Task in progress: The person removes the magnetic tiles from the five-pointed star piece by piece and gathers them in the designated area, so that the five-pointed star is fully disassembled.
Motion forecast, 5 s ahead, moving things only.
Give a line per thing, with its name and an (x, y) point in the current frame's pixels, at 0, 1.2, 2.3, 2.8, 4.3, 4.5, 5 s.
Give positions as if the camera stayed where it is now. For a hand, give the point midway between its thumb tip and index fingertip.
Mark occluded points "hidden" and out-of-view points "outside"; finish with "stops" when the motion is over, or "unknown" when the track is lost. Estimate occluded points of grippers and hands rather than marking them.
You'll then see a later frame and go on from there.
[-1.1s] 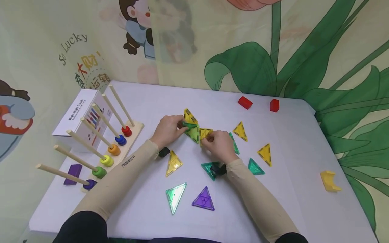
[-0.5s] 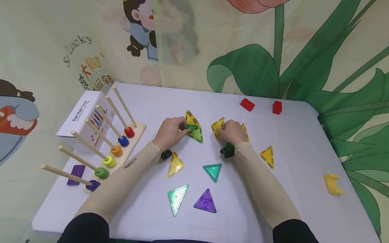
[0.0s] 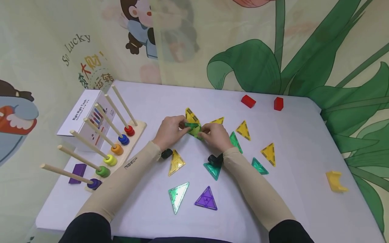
light green triangular magnetic tile: (195, 132) (199, 152) (195, 159) stops
dark green triangular magnetic tile: (191, 126) (196, 131) (195, 138) (196, 140) (208, 145) stops
yellow triangular magnetic tile: (191, 117) (198, 126) (198, 127) (199, 127) (194, 132) (193, 132) (189, 133)
left hand: (188, 128) (195, 132) (195, 136) (194, 129) (190, 133) (188, 133) (184, 132)
right hand: (198, 133) (202, 153) (198, 141) (201, 147) (200, 132) (192, 131) (191, 129)

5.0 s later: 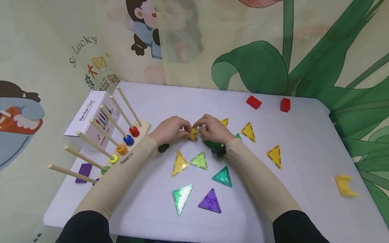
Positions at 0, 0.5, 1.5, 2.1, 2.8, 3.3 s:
yellow triangular magnetic tile: (194, 134) (193, 136) (203, 119) (201, 110) stops
yellow triangular magnetic tile: hidden (188, 137) (188, 137) (187, 136) (184, 132) (178, 117)
left hand: (189, 133) (186, 134) (186, 134) (185, 134) (181, 131) (175, 114)
right hand: (196, 130) (194, 136) (205, 120) (203, 114) (190, 136) (196, 131)

